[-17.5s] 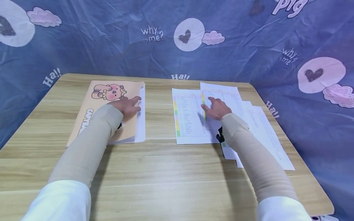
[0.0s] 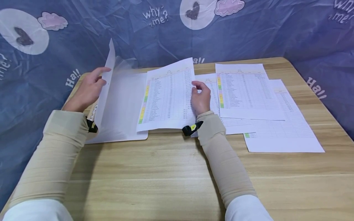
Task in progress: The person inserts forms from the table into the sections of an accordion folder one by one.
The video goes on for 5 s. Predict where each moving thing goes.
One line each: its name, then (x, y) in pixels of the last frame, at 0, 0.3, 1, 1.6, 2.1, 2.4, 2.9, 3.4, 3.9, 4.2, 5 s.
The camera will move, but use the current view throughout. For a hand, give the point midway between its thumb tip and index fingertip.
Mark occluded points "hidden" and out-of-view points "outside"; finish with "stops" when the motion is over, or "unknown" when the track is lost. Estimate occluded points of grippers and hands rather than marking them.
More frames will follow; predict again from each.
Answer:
white printed form: (168, 97) (168, 97) (167, 96) (165, 98) (162, 99) (160, 99) (156, 100) (157, 99) (156, 99) (154, 99) (147, 101)
left hand: (108, 71) (108, 71) (108, 72) (109, 72) (110, 71) (111, 71) (112, 72) (113, 72) stops
right hand: (196, 84) (196, 83) (195, 82) (193, 83) (190, 84) (187, 85) (184, 86) (184, 86) (183, 85) (181, 86) (174, 87)

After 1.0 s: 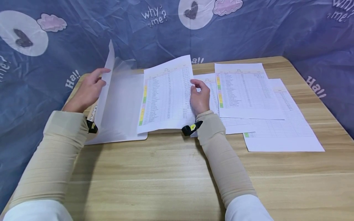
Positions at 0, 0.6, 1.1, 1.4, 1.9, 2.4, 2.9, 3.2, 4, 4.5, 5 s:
white printed form: (166, 96) (164, 98) (161, 99) (159, 99) (155, 100) (156, 99) (155, 99) (153, 99) (146, 101) (142, 103) (138, 104)
left hand: (107, 72) (107, 72) (109, 71) (109, 71) (110, 72) (111, 73) (112, 72) stops
right hand: (194, 82) (191, 83) (189, 84) (186, 85) (183, 86) (183, 86) (182, 85) (180, 86) (173, 87) (169, 89) (164, 90)

